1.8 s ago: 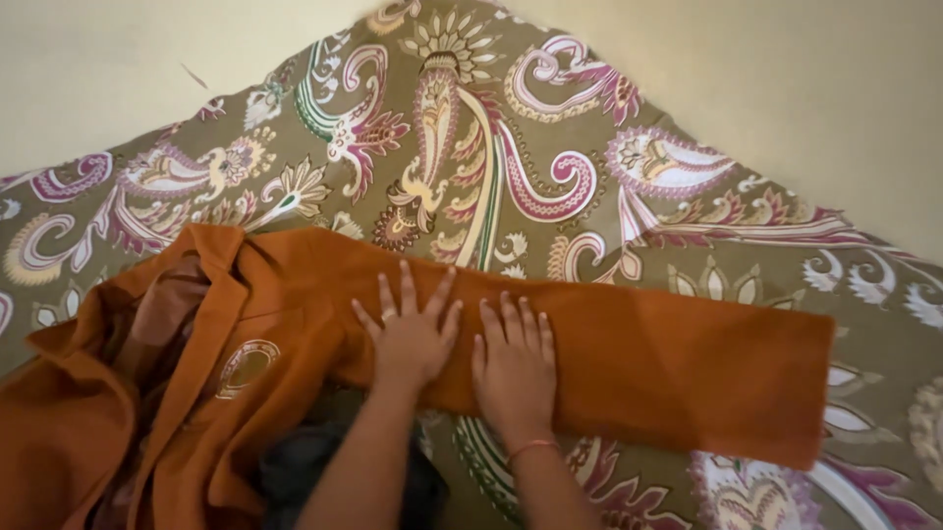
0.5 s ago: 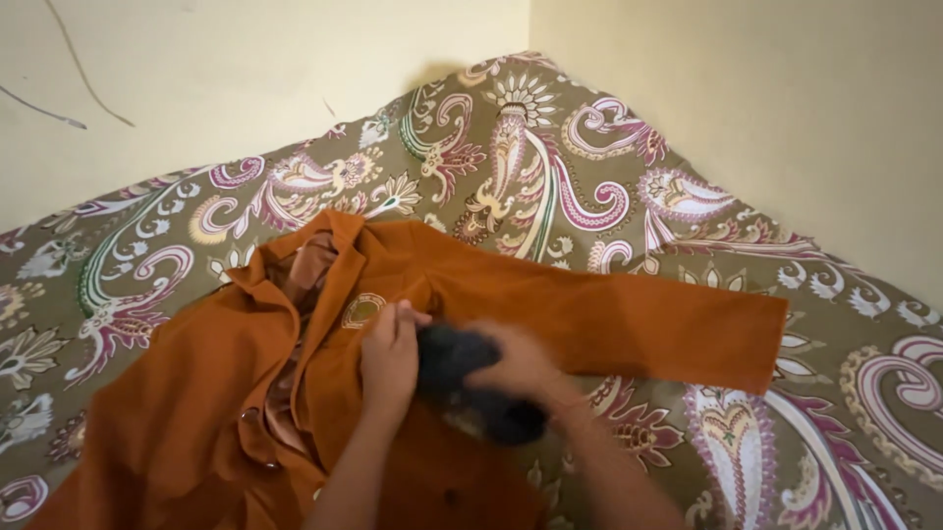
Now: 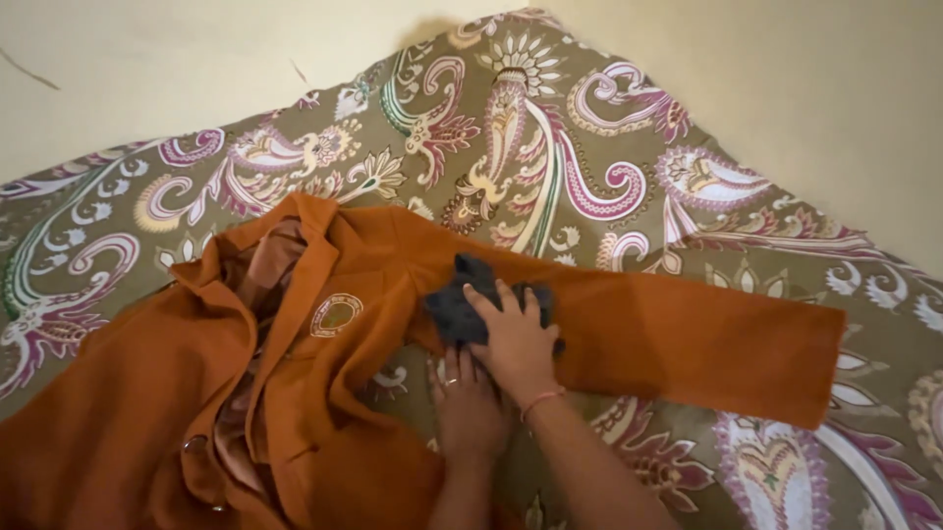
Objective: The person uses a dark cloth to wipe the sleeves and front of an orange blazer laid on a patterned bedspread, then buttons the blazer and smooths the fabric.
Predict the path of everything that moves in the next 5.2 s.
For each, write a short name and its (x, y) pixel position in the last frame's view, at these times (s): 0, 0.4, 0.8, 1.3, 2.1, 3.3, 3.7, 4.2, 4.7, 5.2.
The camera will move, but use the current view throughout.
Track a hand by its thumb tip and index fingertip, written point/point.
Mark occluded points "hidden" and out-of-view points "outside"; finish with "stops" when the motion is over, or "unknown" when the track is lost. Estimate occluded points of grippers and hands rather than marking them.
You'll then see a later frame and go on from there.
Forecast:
orange blazer: (243, 427) (243, 427) (243, 427) (243, 427) (243, 427) (243, 427) (243, 427) (311, 318) (330, 314) (357, 315)
dark blue-grey cloth: (483, 305) (530, 266) (429, 297) (510, 215) (476, 316) (587, 290) (744, 304) (815, 306) (778, 301) (792, 300)
left hand: (504, 385)/(476, 341) (496, 362)/(483, 344) (507, 376)/(479, 348) (482, 346)/(468, 357) (511, 379)/(466, 336) (589, 334)/(579, 276) (716, 339)/(723, 270) (780, 337)/(809, 269) (748, 344)/(772, 269) (787, 336)/(796, 290)
right hand: (474, 349)/(469, 278) (539, 288)/(536, 241) (444, 323)/(432, 289) (506, 238)/(517, 183) (509, 334)/(487, 292) (743, 319)/(724, 316) (762, 330)/(734, 310) (800, 338)/(773, 315) (854, 337)/(841, 309) (931, 340)/(938, 320)

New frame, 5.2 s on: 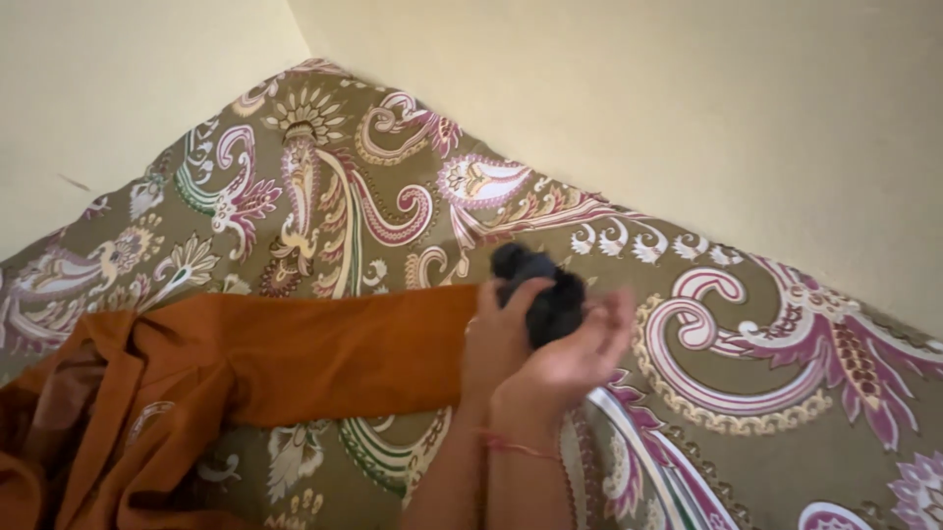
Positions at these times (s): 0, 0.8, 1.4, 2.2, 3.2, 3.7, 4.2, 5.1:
orange blazer: (81, 478) (72, 471) outside outside outside outside outside outside
dark blue-grey cloth: (539, 294) (481, 286) (366, 359) (346, 368) (602, 328) (394, 310) (300, 251) (300, 251)
left hand: (545, 329)/(541, 284) (520, 322)/(484, 269) (357, 364)/(307, 322) (315, 416)/(306, 353) (488, 350)/(464, 294) (336, 314)/(373, 301) (261, 309)/(270, 297) outside
right hand: (610, 317)/(621, 292) (588, 285)/(608, 250) (544, 284)/(547, 257) (411, 321)/(401, 308) (445, 287)/(474, 254) (340, 321)/(400, 279) (346, 334)/(361, 306) outside/(187, 499)

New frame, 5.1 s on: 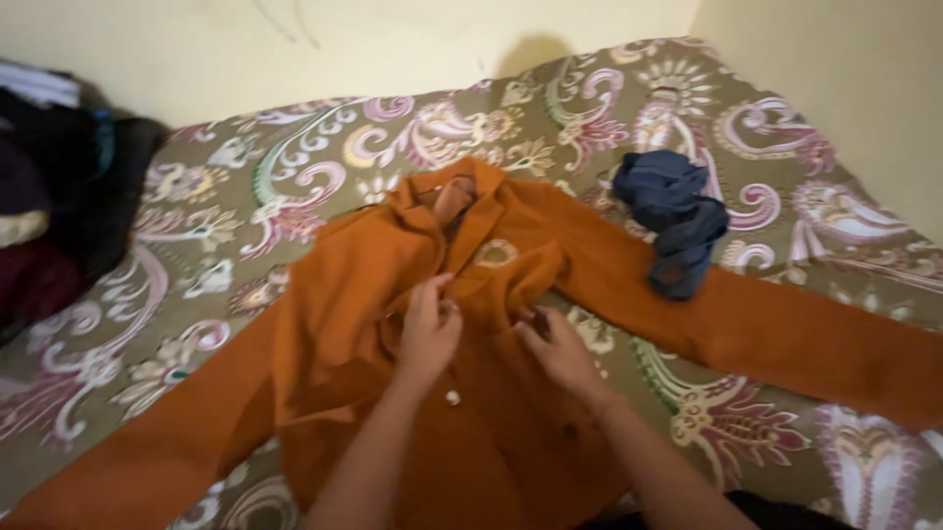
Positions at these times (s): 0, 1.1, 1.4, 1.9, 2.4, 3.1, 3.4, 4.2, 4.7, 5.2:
orange blazer: (449, 324) (447, 355) (453, 331) (466, 346) (443, 313) (430, 243) (430, 243) (430, 243) (433, 278) (428, 276)
left hand: (453, 308)/(448, 278) (268, 331)/(301, 340) (273, 300)/(267, 306) (348, 228)/(312, 202) (284, 187)/(270, 181) (397, 240)/(375, 220) (413, 321)/(389, 283) (427, 389)/(423, 359) (430, 461)/(433, 409) (418, 436)/(413, 404)
right hand: (521, 329)/(532, 310) (549, 295)/(572, 268) (520, 228)/(530, 208) (499, 210)/(522, 161) (517, 150)/(517, 135) (458, 234)/(470, 214) (421, 318)/(443, 279) (467, 397)/(448, 367) (477, 435)/(461, 413) (483, 426)/(459, 408)

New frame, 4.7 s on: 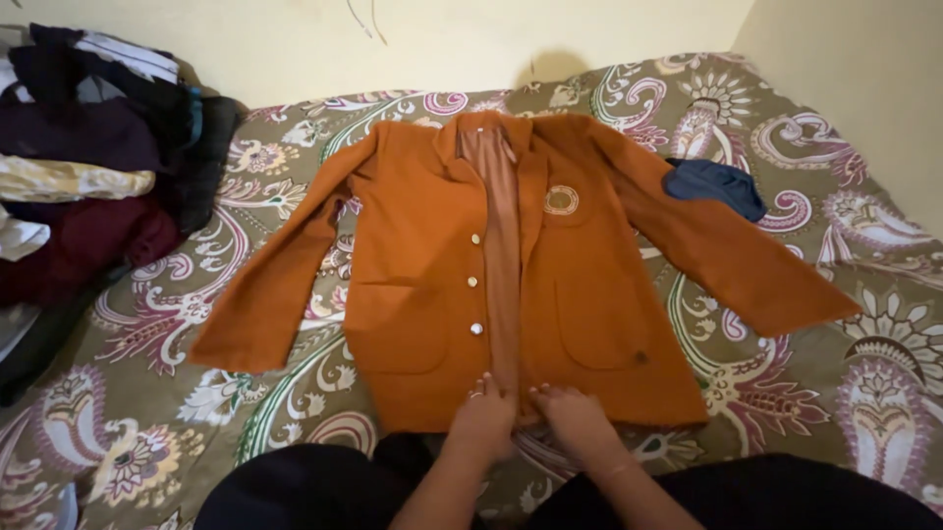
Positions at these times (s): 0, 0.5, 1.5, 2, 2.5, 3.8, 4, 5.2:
left hand: (505, 434)/(508, 386) (495, 410)/(491, 379) (374, 328)/(349, 307) (396, 309)/(388, 311) (408, 300)/(403, 305) (395, 356)/(395, 330) (457, 353)/(455, 341) (518, 392)/(512, 390)
right hand: (552, 413)/(535, 392) (565, 402)/(539, 384) (477, 450)/(468, 386) (467, 376)/(458, 354) (505, 364)/(494, 356) (485, 432)/(469, 415) (533, 386)/(526, 369) (534, 410)/(542, 404)

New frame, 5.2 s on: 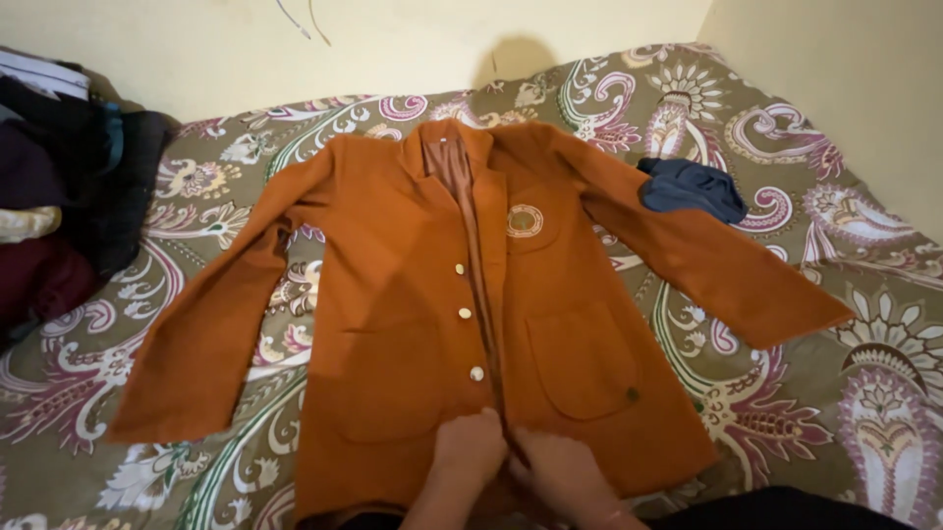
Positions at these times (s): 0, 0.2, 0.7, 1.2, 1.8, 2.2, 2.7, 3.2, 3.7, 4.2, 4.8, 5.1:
left hand: (492, 430)/(485, 428) (498, 414)/(485, 417) (475, 379)/(465, 375) (479, 374)/(474, 369) (482, 371)/(477, 367) (485, 377)/(482, 373) (483, 372)/(476, 378) (481, 379)/(464, 377) (490, 381)/(462, 379) stops
right hand: (510, 454)/(519, 444) (521, 447)/(525, 440) (504, 387)/(513, 380) (497, 384)/(499, 385) (521, 367)/(506, 374) (501, 385)/(500, 379) (491, 384)/(497, 369) (492, 386)/(498, 374) (497, 379)/(499, 372) stops

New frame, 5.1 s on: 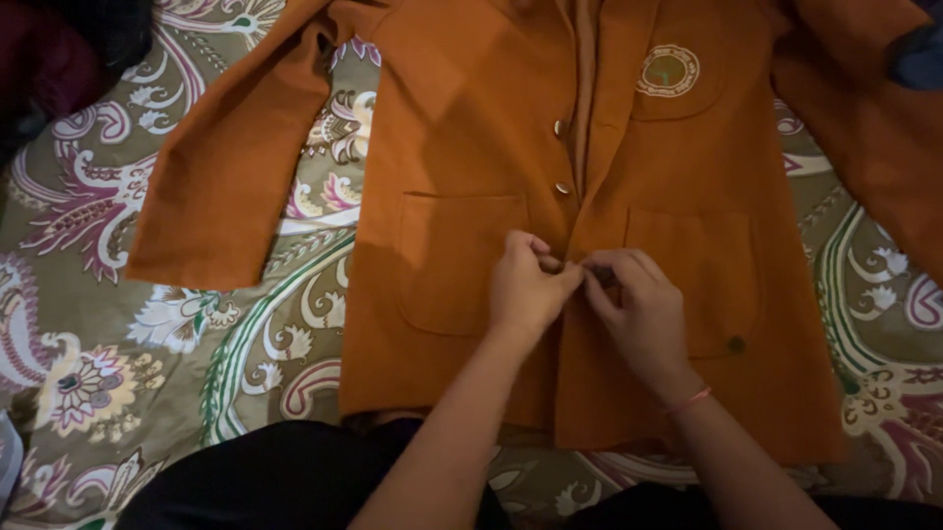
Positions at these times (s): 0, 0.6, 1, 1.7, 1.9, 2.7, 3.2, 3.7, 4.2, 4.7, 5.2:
orange blazer: (575, 168) (576, 167) (585, 166) (585, 159) (583, 158) (583, 160) (589, 160) (595, 234) (580, 232) stops
left hand: (576, 266)/(540, 251) (599, 263)/(561, 245) (594, 273)/(584, 240) (586, 260)/(567, 239) (576, 258)/(571, 232) (578, 349)/(579, 260) (563, 340)/(574, 299) (596, 463)/(581, 430) (567, 259)/(573, 249) (571, 271)/(557, 260) (574, 263)/(558, 252)
right hand: (590, 276)/(594, 262) (609, 258)/(600, 259) (613, 256)/(610, 276) (606, 253)/(599, 268) (599, 252)/(608, 248) (596, 344)/(595, 303) (609, 379)/(598, 324) (636, 456)/(636, 443) (608, 265)/(599, 280) (608, 284)/(609, 277) (606, 276)/(597, 273)

